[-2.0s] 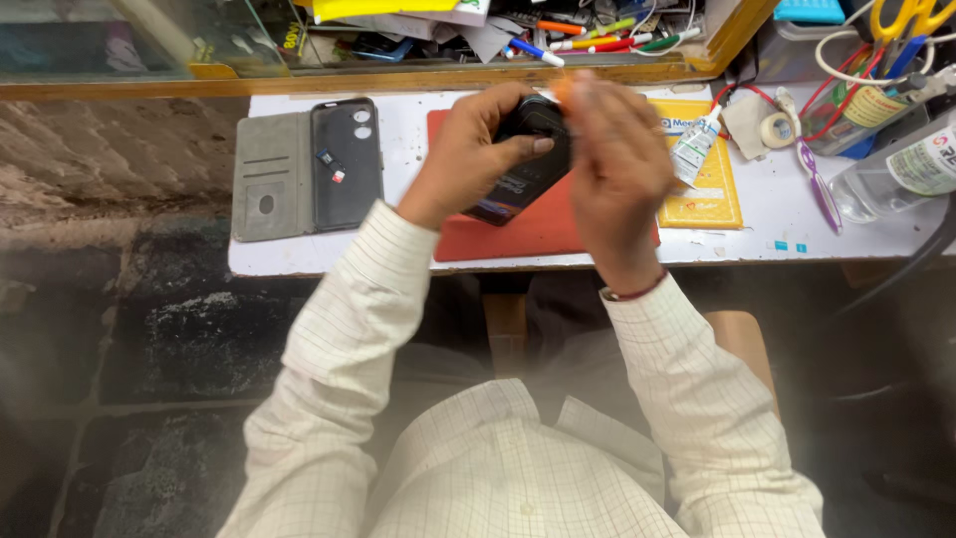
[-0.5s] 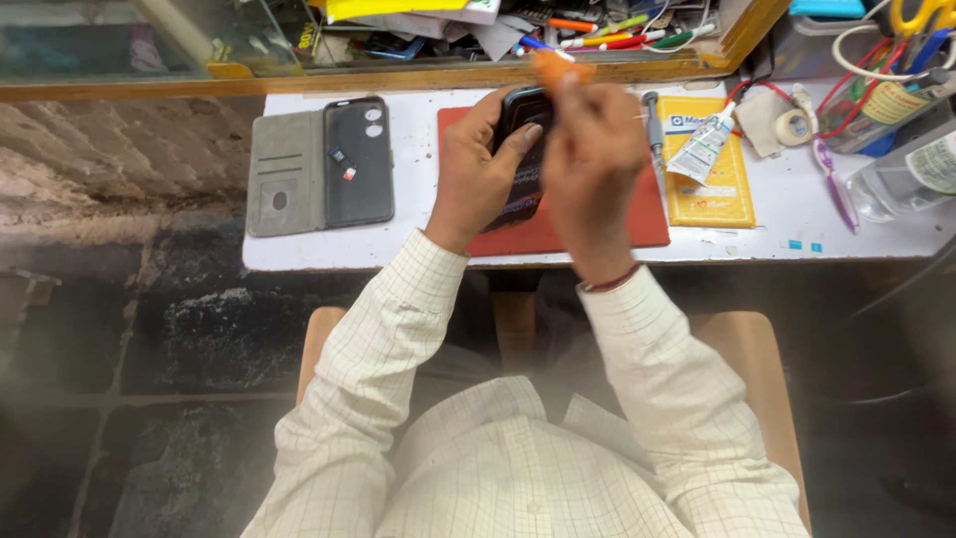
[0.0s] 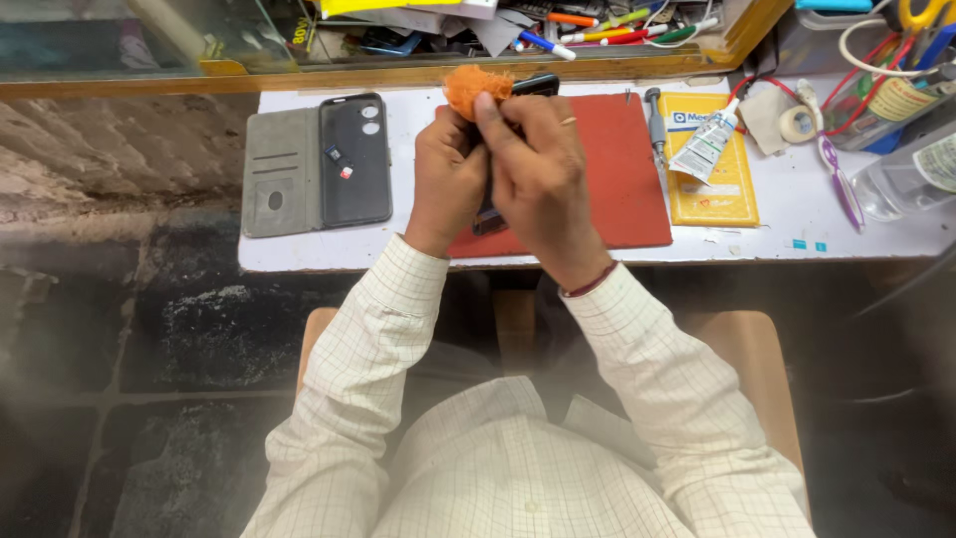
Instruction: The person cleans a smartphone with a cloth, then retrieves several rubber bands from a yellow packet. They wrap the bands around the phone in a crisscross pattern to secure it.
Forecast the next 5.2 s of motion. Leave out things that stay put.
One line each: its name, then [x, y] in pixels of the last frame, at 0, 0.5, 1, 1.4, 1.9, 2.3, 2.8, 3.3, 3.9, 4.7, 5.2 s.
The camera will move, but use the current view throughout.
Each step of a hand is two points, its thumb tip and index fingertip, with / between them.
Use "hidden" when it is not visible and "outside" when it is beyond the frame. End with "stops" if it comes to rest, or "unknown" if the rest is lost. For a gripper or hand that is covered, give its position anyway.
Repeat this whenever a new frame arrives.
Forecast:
blue-grey smartphone: [511, 149] [520, 146] [520, 139] [520, 172] [528, 172] [526, 176] [524, 176] [516, 178] [511, 180] stops
orange cloth: [475, 90] [494, 89] [617, 94] [593, 129] [464, 154] [455, 160] [450, 157] [494, 149] [576, 165] [563, 134] [561, 134]
left hand: [501, 127]/[506, 110] [507, 129]/[509, 103] [488, 132]/[486, 107] [489, 186]/[487, 160] [484, 188]/[484, 160] [483, 190]/[483, 165] [477, 188]/[480, 160] [485, 195]/[482, 164] [494, 232]/[454, 147] stops
right hand: [500, 142]/[486, 108] [504, 138]/[496, 97] [634, 136]/[633, 90] [589, 164]/[593, 126] [475, 195]/[460, 157] [465, 197]/[447, 159] [467, 190]/[445, 161] [517, 180]/[495, 144] [592, 195]/[575, 171] [580, 152]/[559, 137] [579, 143]/[559, 131]

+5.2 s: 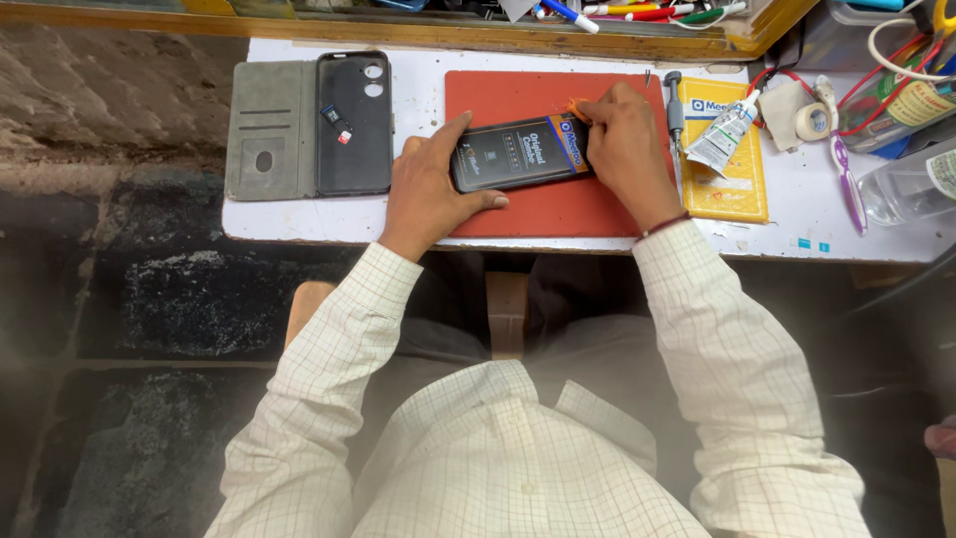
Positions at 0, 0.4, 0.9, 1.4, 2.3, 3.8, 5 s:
orange cloth: [580, 109] [584, 118] [481, 123] [475, 138] [593, 146] [477, 180] [595, 153]
left hand: [505, 211]/[464, 118] [500, 208]/[461, 105] [489, 200]/[443, 113] [485, 200]/[446, 113] [493, 198]/[443, 113] [444, 183]/[451, 124] [445, 182]/[454, 126]
right hand: [597, 120]/[577, 107] [596, 131]/[577, 118] [493, 146]/[487, 137] [485, 175]/[474, 148] [571, 198]/[600, 138] [432, 269]/[489, 182] [513, 217]/[595, 143]

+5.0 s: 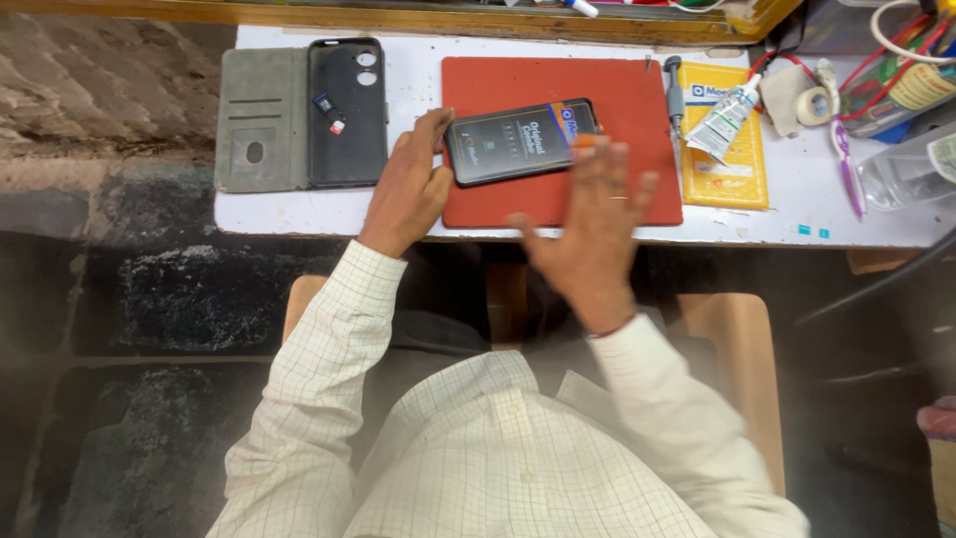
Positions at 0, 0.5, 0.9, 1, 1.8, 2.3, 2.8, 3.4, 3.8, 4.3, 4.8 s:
blue-grey smartphone: [523, 143] [525, 147] [531, 145] [531, 148] [525, 145] [528, 147] [520, 151] [529, 142] [570, 77] [542, 124] [553, 146]
orange cloth: [587, 143] [534, 160] [505, 151] [498, 149] [444, 133] [449, 144] [570, 107] [635, 155] [572, 137] [581, 115] [503, 146]
left hand: [437, 174]/[445, 118] [439, 173]/[446, 116] [431, 165]/[432, 112] [428, 159]/[425, 99] [419, 162]/[418, 102] [429, 161]/[421, 102] [484, 203]/[443, 106] [521, 188]/[518, 97] [539, 142]/[531, 77] [435, 99]/[493, 92] [482, 127]/[496, 136]
right hand: [506, 209]/[586, 133] [458, 238]/[536, 158] [410, 245]/[447, 147] [423, 224]/[445, 131] [461, 144]/[451, 147] [468, 168]/[457, 164] [579, 104]/[573, 103] [657, 162]/[650, 150] [598, 141]/[585, 135] [581, 112]/[580, 108] [514, 174]/[496, 161]

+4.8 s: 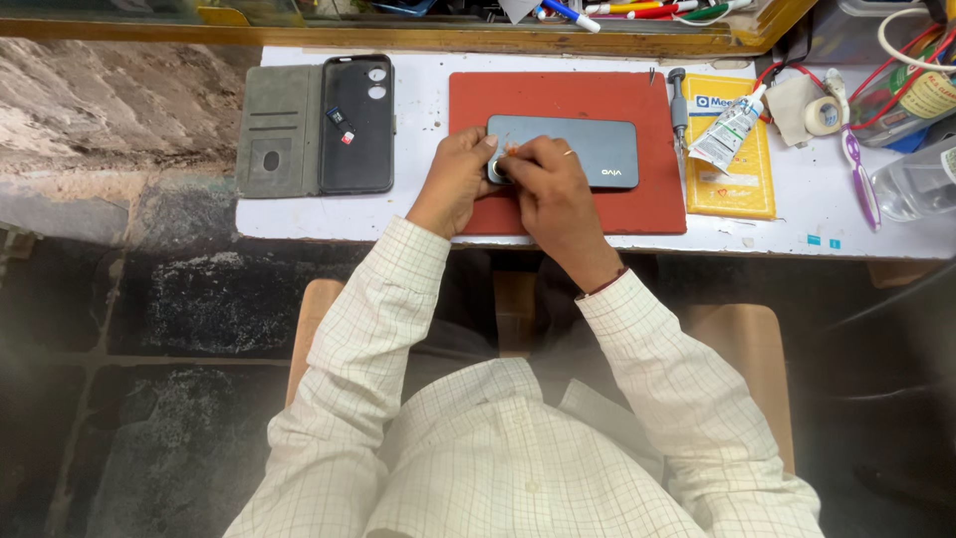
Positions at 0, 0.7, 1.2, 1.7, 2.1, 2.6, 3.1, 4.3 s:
orange cloth: [511, 152] hidden hidden [623, 129] [605, 126] [620, 120] [609, 120] [521, 192]
left hand: [492, 134]/[506, 143] [497, 135]/[504, 142] [495, 160]/[483, 153] [509, 196]/[487, 144] [509, 199]/[486, 148] [506, 196]/[483, 146] [504, 194]/[473, 141] [468, 185]/[489, 143]
right hand: [521, 179]/[504, 167] [519, 177]/[501, 166] [598, 145]/[596, 139] [629, 135]/[627, 131] [602, 127]/[600, 126] [620, 117]/[623, 116] [615, 119]/[613, 117] [536, 204]/[518, 195]

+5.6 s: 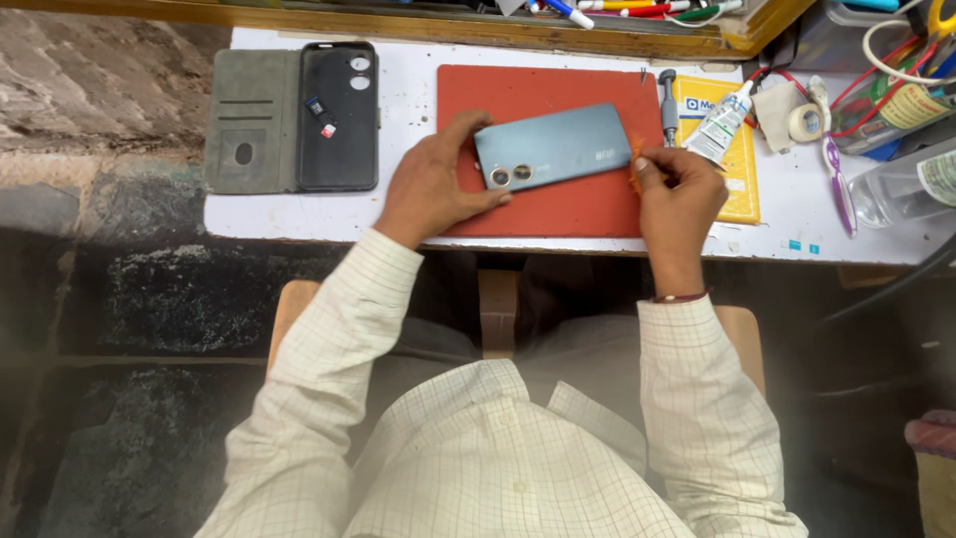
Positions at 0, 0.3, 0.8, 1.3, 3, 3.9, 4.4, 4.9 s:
orange cloth: [638, 164] [616, 120] [624, 120] [489, 137] [784, 71] stops
yellow packet with clear window: hidden hidden hidden hidden outside [299, 111] [339, 160] [346, 124]
bunch of red rubber bands: hidden hidden hidden hidden outside [308, 140] [348, 179] [379, 155]
white and pink MDS flat box: hidden hidden hidden hidden [422, 28] hidden hidden outside
left hand: [506, 205]/[484, 121] [502, 214]/[481, 130] [509, 214]/[482, 133] [502, 196]/[477, 128] outside [232, 179]/[228, 164] [288, 231]/[297, 207] [322, 205]/[325, 185]
right hand: [638, 160]/[642, 154] [617, 123]/[629, 122] [621, 120]/[634, 129] [499, 156]/[494, 151] [491, 31]/outside outside [432, 192]/[442, 168] [428, 169]/[419, 156]

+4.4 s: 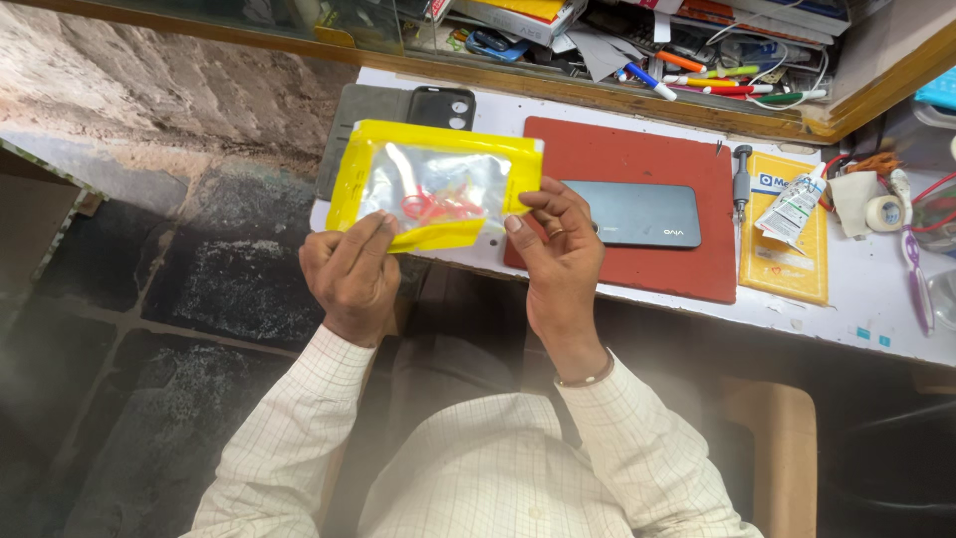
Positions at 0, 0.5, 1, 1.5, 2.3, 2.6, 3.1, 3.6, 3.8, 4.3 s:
yellow packet with clear window: [436, 185] [446, 155] [410, 112] [438, 91] [434, 51] [414, 38] [485, 45] hidden hidden hidden
bunch of red rubber bands: [436, 202] [465, 184] [449, 145] [468, 139] [492, 131] [485, 144] stops
left hand: [379, 240]/[393, 221] [414, 221]/[423, 205] [384, 89]/[370, 50] [428, 91]/[441, 56] [403, 8]/[393, 1] outside [420, 2]/outside [377, 121]/[374, 113] [382, 180]/[369, 165] [392, 177]/[369, 160]
right hand: [513, 223]/[525, 203] [508, 202]/[502, 190] [458, 178]/[460, 130] [460, 140]/[438, 122] [485, 118]/[484, 122] [506, 113]/[502, 92] [579, 67]/[559, 79] unknown

